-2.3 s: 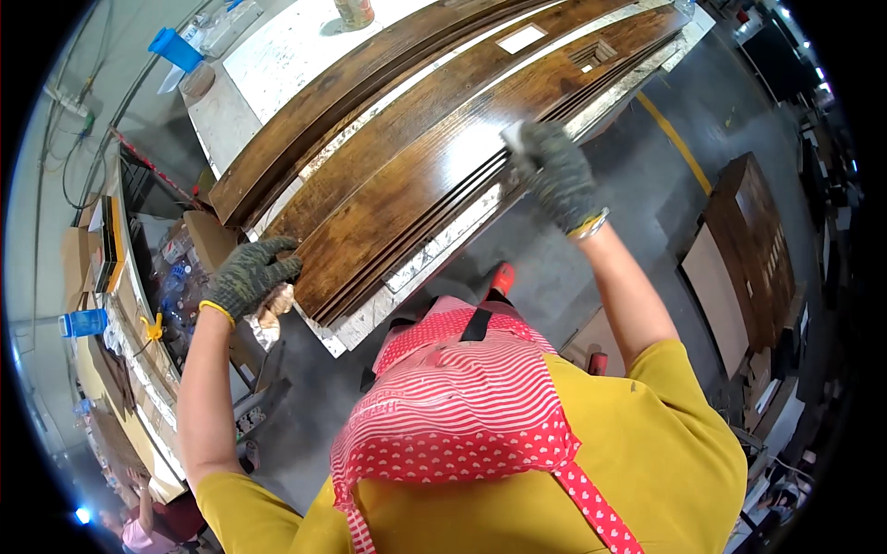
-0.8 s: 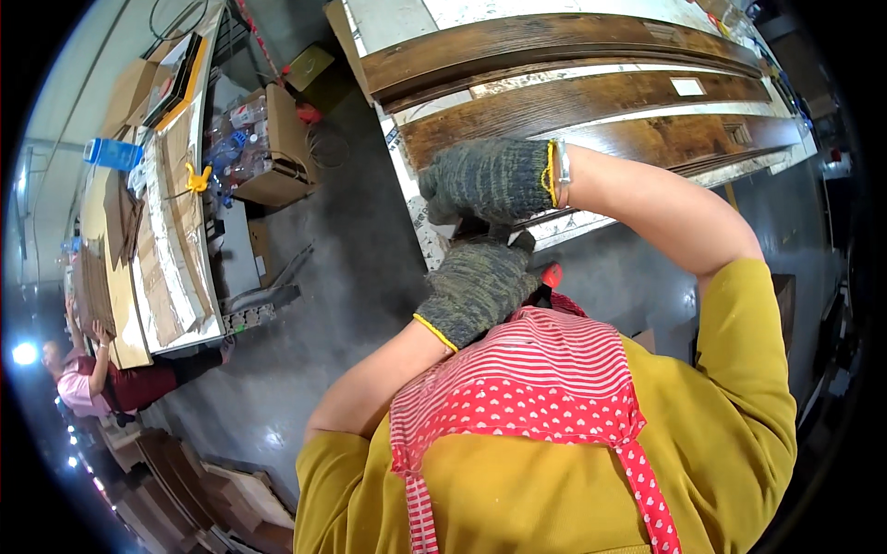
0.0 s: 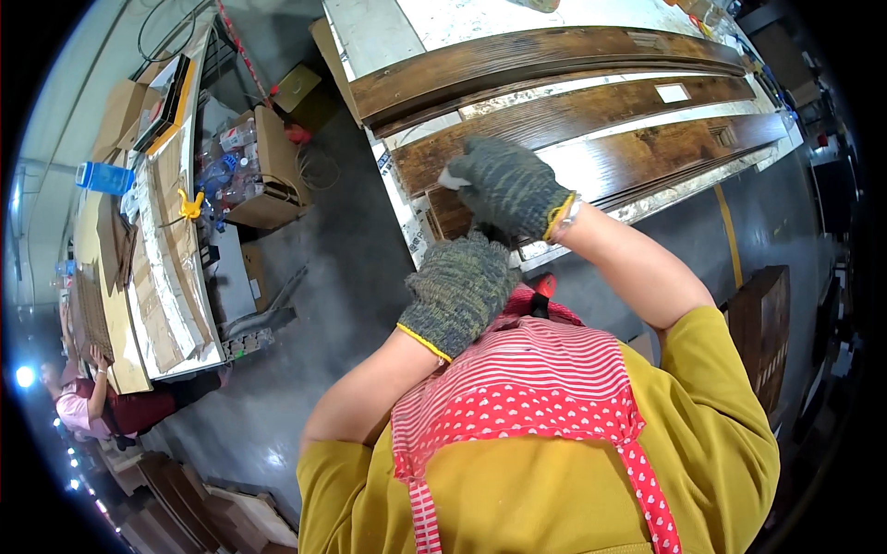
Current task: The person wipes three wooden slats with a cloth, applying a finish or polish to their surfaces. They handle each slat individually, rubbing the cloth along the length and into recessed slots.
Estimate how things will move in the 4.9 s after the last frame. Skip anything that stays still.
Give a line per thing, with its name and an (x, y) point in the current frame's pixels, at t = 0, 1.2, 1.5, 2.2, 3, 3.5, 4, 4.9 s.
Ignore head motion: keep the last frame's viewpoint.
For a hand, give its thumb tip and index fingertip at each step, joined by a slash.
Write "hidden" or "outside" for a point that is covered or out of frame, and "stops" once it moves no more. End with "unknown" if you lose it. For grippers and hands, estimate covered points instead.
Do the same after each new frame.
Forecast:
stained white cloth: hidden (525, 221) (525, 223) (534, 223) (661, 178) (659, 176) (724, 149) (721, 149)
small sanding block: (450, 177) (650, 117) (638, 123) (714, 113) (721, 111) (734, 113) (743, 110) (758, 109)
left hand: (515, 276)/(495, 246) (566, 168)/(542, 168) (560, 174)/(535, 172) (561, 179)/(537, 179) (671, 152)/(653, 150) (665, 157)/(648, 154) (729, 139)/(721, 137) (720, 143)/(711, 141)
right hand: (460, 184)/(463, 176) (653, 136)/(654, 126) (650, 130)/(650, 129) (714, 121)/(714, 122) (726, 124)/(724, 121) (740, 119)/(737, 121) (747, 119)/(745, 118) (762, 117)/(760, 116)

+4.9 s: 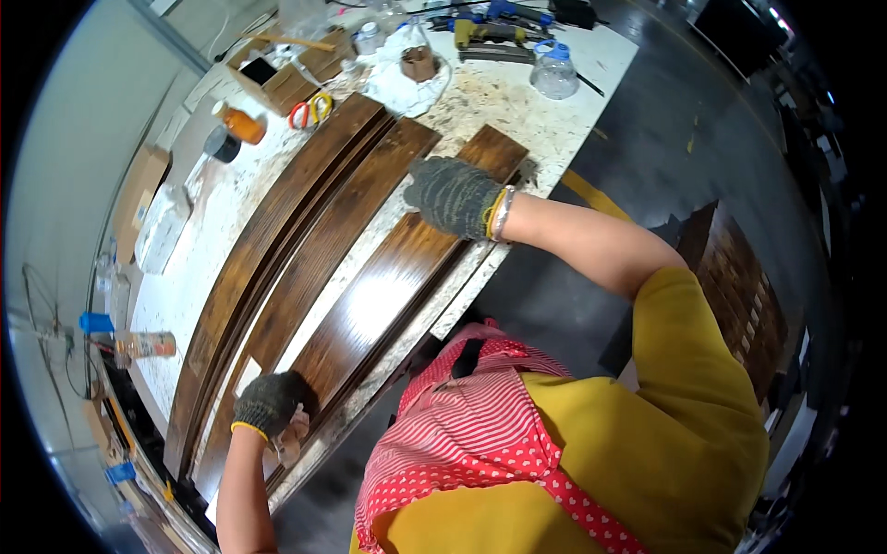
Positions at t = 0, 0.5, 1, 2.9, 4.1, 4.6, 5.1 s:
stained white cloth: (291, 435) (288, 435) hidden (290, 449) (244, 525) (246, 487) (230, 535)
small sanding block: (412, 190) (473, 127) (462, 128) (348, 225) (345, 232) (296, 303) (335, 248)
left hand: (306, 405)/(303, 402) (300, 402)/(304, 398) (479, 191)/(465, 167) (337, 418)/(303, 407) (248, 509)/(238, 505) (275, 463)/(252, 454) (232, 512)/(220, 510)
right hand: (427, 199)/(428, 194) (487, 127)/(479, 119) (477, 139)/(467, 115) (362, 226)/(351, 215) (365, 251)/(354, 230) (318, 320)/(301, 304) (360, 267)/(341, 253)

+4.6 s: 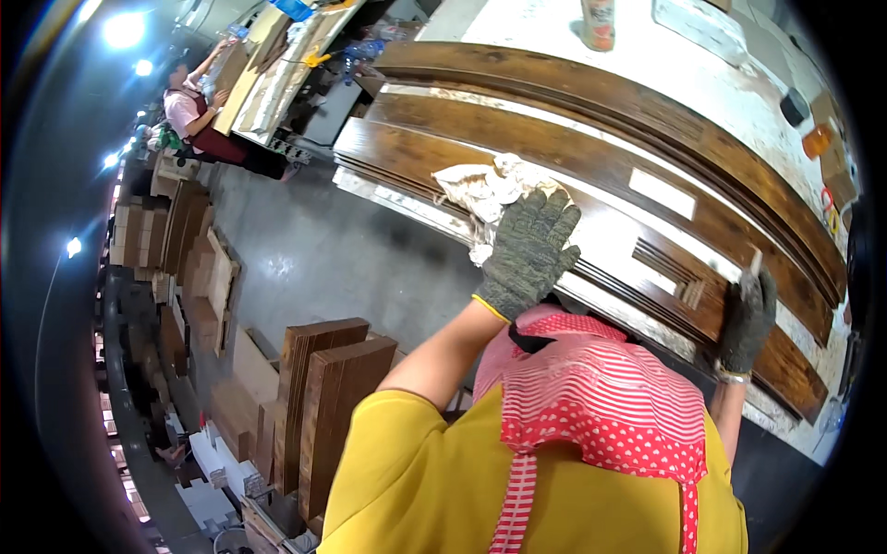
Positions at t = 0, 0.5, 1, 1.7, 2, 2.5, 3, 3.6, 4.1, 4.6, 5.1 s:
stained white cloth: (485, 191) (327, 156) (342, 118) (377, 123) (336, 141) (371, 124) (492, 143) (657, 250) (840, 316) (816, 342) (639, 183)
small sanding block: (755, 263) (778, 284) (776, 284) (780, 295) (778, 300) (776, 292) (763, 279) (806, 333) (817, 346) (826, 356) (832, 366)
left hand: (560, 241)/(561, 203) (372, 153)/(363, 135) (319, 104)/(339, 95) (429, 128)/(440, 123) (349, 111)/(351, 103) (360, 89)/(368, 89) (497, 150)/(492, 135) (679, 243)/(688, 231) (789, 440)/(814, 438) (804, 416)/(822, 410) (633, 191)/(632, 179)
right hand: (741, 286)/(757, 270) (763, 307)/(776, 292) (762, 311)/(774, 291) (764, 319)/(776, 301) (765, 322)/(778, 305) (758, 316)/(772, 300) (744, 293)/(762, 281) (806, 338)/(801, 325) (797, 350)/(801, 337) (798, 344)/(796, 331) (835, 371)/(829, 365)

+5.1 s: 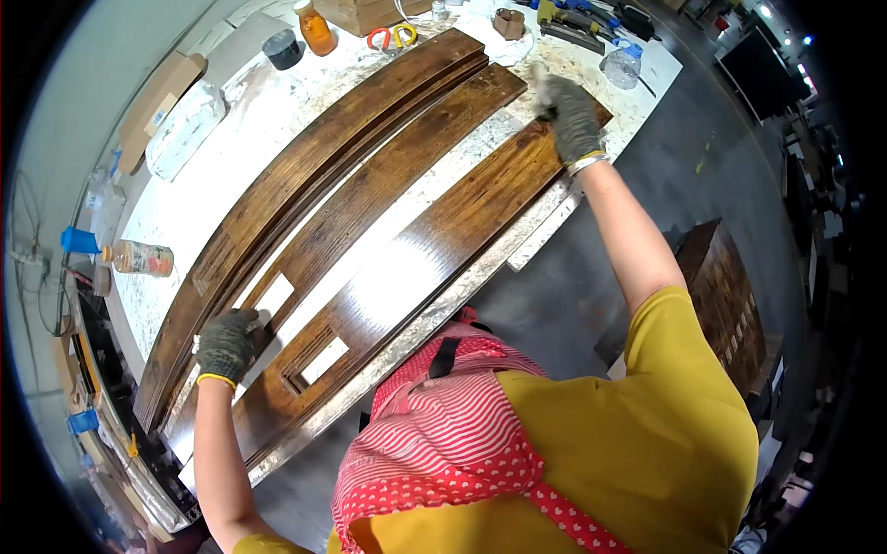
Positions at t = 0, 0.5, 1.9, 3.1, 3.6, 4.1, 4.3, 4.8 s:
stained white cloth: (258, 321) (278, 291) (216, 360) (165, 403) (242, 451) (283, 424) (273, 419) (313, 370)
small sanding block: (541, 83) (491, 145) (582, 88) (591, 27) (454, 142) (432, 165) (447, 161) (646, 103)
dark wooden slat with slot: (273, 298) (274, 294) (275, 300) (265, 344) (311, 360) (312, 354) (308, 353) (302, 352)
left hand: (261, 333)/(254, 326) (279, 286)/(272, 275) (278, 322)/(270, 319) (255, 376)/(242, 364) (311, 400)/(286, 384) (288, 428)/(249, 370) (284, 426)/(245, 368) (326, 365)/(272, 307)
right hand: (547, 81)/(539, 88) (512, 150)/(499, 138) (585, 109)/(572, 93) (622, 49)/(577, 20) (469, 133)/(455, 121) (444, 167)/(435, 157) (468, 162)/(452, 155) (657, 113)/(637, 100)

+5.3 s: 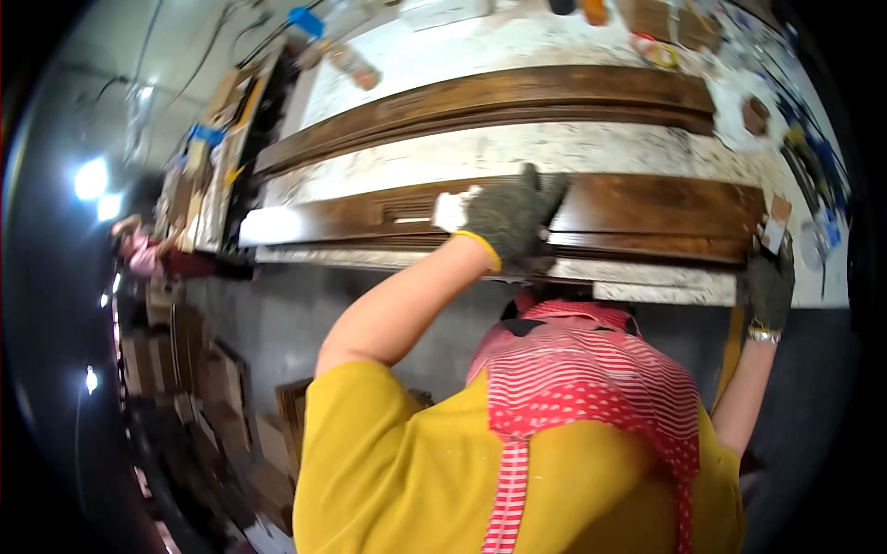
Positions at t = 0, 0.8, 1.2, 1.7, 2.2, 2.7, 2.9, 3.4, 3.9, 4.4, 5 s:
stained white cloth: (453, 209) (347, 256) (332, 223) (320, 245) (307, 263) (312, 260) (304, 260) (321, 229) (340, 250) (387, 242) (355, 234)
small sanding block: (776, 223) (686, 151) (677, 153) (688, 155) (680, 152) (683, 152) (682, 153) (680, 152) (678, 154) (679, 152) (689, 138)
dark wooden slat with slot: (414, 211) (418, 214) (459, 221) (470, 223) (460, 217) (466, 216) (466, 214) (459, 217) (458, 218) (452, 214) (414, 206)
left hand: (543, 239)/(553, 184) (408, 245)/(405, 233) (351, 224)/(337, 219) (345, 238)/(338, 233) (352, 237)/(345, 239) (353, 231)/(347, 234) (342, 229)/(339, 236) (339, 230)/(333, 228) (335, 232)/(331, 237) (399, 251)/(396, 229) (416, 236)/(413, 223)
right hand: (781, 244)/(772, 219) (700, 168)/(690, 148) (693, 172)/(680, 153) (703, 177)/(688, 159) (695, 172)/(681, 155) (698, 172)/(682, 154) (698, 174)/(682, 154) (694, 172)/(678, 155) (694, 173)/(679, 155) (696, 175)/(676, 154) (711, 168)/(698, 138)

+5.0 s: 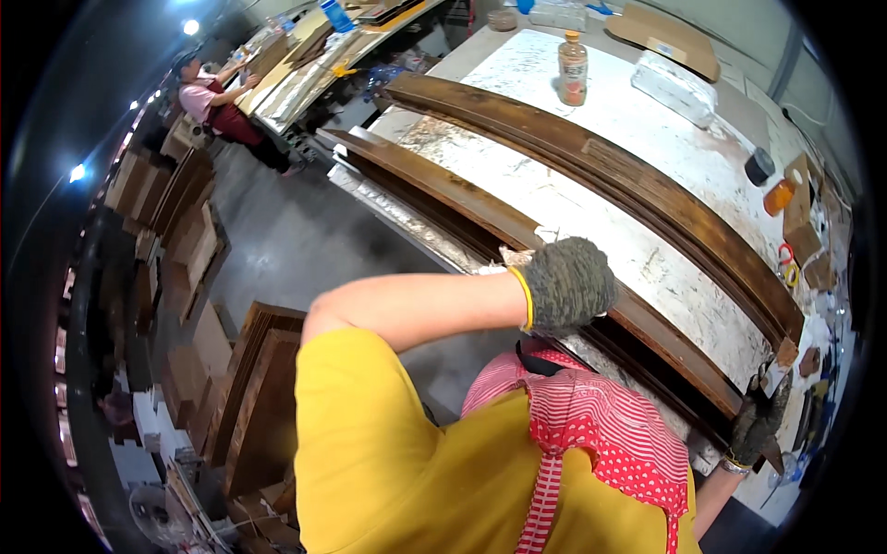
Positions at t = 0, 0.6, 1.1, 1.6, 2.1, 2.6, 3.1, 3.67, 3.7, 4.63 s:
stained white cloth: (516, 259) (548, 252) (555, 283) (527, 268) (499, 293) (492, 287) (501, 279) (504, 281) (506, 282) (413, 201)
small sanding block: (779, 366) (751, 343) (773, 406) (783, 464) (771, 441) (740, 493) (728, 468) (708, 446) (720, 454) (666, 399)
dark wooden slat with slot: (575, 266) (580, 278) (537, 256) (523, 239) (533, 241) (529, 237) (533, 243) (542, 243) (543, 242) (551, 257)
left hand: (580, 310)/(584, 296) (598, 269)/(603, 262) (546, 292)/(590, 259) (529, 267)/(566, 234) (547, 280)/(577, 237) (538, 282)/(577, 234) (529, 284)/(580, 235) (538, 281)/(588, 239) (539, 282)/(590, 240) (457, 198)/(492, 161)
right hand: (777, 396)/(783, 368) (751, 356)/(757, 344) (732, 349)/(738, 340) (783, 468)/(788, 454) (766, 449)/(781, 430) (733, 500)/(747, 490) (719, 475)/(741, 470) (696, 450)/(721, 443) (709, 455)/(731, 451) (652, 402)/(680, 398)

